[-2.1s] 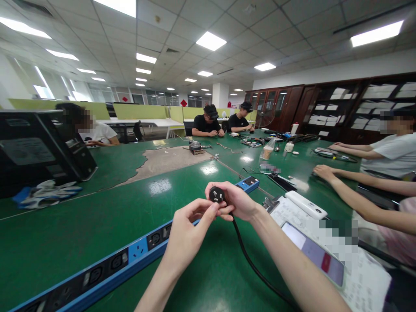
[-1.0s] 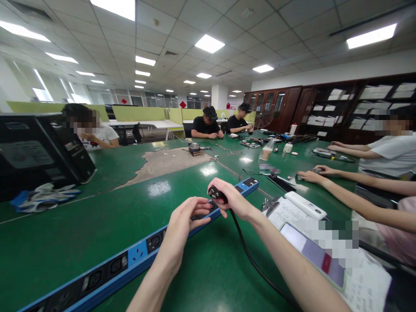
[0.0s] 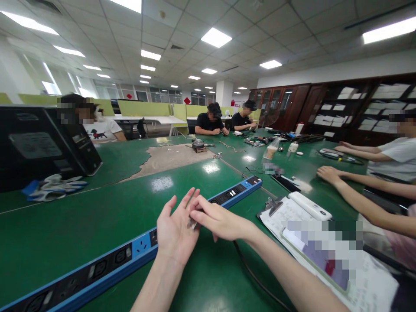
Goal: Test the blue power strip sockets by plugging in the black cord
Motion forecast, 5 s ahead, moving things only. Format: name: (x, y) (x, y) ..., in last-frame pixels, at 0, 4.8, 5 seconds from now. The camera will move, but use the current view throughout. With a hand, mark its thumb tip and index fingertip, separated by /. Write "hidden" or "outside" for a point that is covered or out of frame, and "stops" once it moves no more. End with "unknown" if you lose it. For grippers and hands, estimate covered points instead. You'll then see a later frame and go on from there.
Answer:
black power cord with plug: (242, 258) (262, 222) (257, 219)
right hand: (193, 214)/(193, 215) (255, 175)/(251, 175) (252, 175)/(245, 174)

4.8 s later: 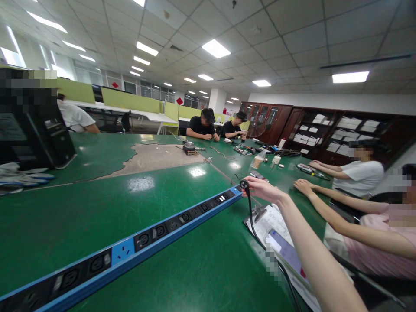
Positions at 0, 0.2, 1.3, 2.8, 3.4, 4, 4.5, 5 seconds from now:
black power cord with plug: (252, 227) (250, 224) (271, 251) (274, 226) (234, 219) (256, 235) (207, 184) (195, 192)
right hand: (248, 183)/(244, 182) (248, 182)/(241, 181) (252, 204)/(244, 199) (244, 182)/(244, 181) (230, 187)/(223, 183) (262, 181)/(253, 172) (272, 168)/(270, 164) (244, 181)/(246, 183)

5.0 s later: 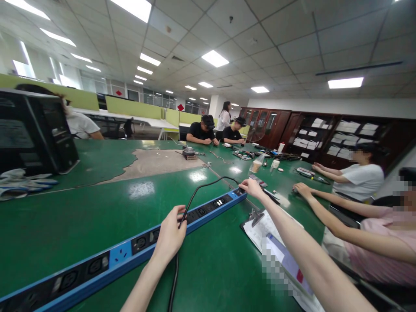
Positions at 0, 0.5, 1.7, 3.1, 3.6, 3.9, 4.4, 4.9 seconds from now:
black power cord with plug: (192, 196) (191, 201) (193, 211) (194, 210) (202, 210) (200, 213) (198, 213) (205, 215)
left hand: (186, 218)/(188, 207) (185, 217)/(185, 214) (185, 217)/(185, 213) (186, 227)/(185, 212) stops

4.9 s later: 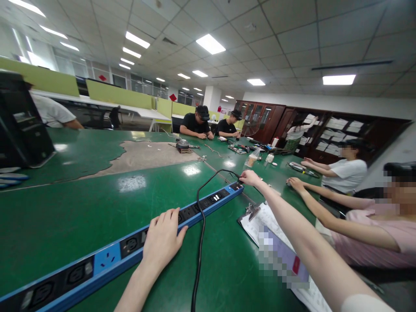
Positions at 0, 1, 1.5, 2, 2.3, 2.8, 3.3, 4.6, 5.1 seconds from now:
black power cord with plug: (201, 211) (211, 210) (210, 210) (210, 213) (209, 211) (210, 212) (210, 211) (174, 215) (128, 220)
left hand: (183, 224)/(181, 209) (183, 224)/(180, 210) (183, 223)/(181, 209) (182, 224)/(181, 210) (183, 224)/(180, 210) (182, 223)/(180, 210) (183, 223)/(180, 209) (170, 213)/(170, 198) (166, 225)/(189, 211)
right hand: (241, 180)/(241, 179) (239, 180)/(242, 182) (237, 182)/(240, 181) (237, 182)/(240, 182) (237, 182)/(240, 182) (236, 181)/(239, 181) (236, 180)/(240, 181) (229, 197)/(228, 204) (197, 261)/(197, 262)

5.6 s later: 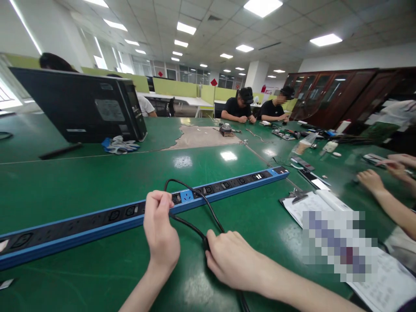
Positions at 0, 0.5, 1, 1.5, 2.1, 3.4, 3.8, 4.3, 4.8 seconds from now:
black power cord with plug: (196, 192) (195, 185) (168, 195) hidden outside outside outside outside outside
left hand: (163, 196)/(172, 203) (157, 208)/(164, 211) (151, 232)/(164, 232) unknown
right hand: (211, 252)/(212, 247) (204, 254)/(205, 246) (147, 241)/(154, 246) unknown

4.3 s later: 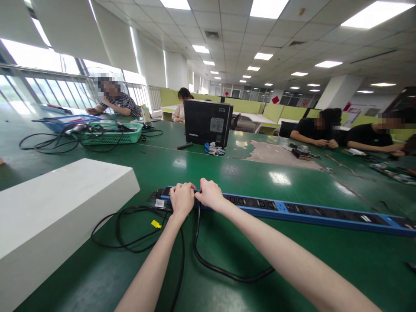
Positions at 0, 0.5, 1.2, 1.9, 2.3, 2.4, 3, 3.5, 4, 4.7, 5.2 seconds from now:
black power cord with plug: (214, 268) (213, 265) (214, 273) (215, 268) (231, 254) (234, 251) (256, 232) (241, 217) (252, 219) (280, 219) (268, 227)
left hand: (191, 188)/(195, 190) (192, 189)/(196, 191) (193, 188)/(197, 190) (193, 188)/(196, 190) (193, 187)/(196, 190) (193, 188)/(196, 190) (193, 188)/(197, 189) (281, 223)/(277, 210) (299, 264)/(278, 268) (216, 201)/(216, 197) (207, 207)/(208, 189)
right hand: (200, 193)/(202, 188) (198, 194)/(201, 192) (197, 195)/(205, 201) (199, 190)/(206, 190) (209, 180)/(215, 186) (215, 186)/(217, 191) (250, 158)/(246, 160) (234, 166)/(229, 164) (255, 144)/(253, 148) (236, 177)/(232, 177) (215, 190)/(215, 191)

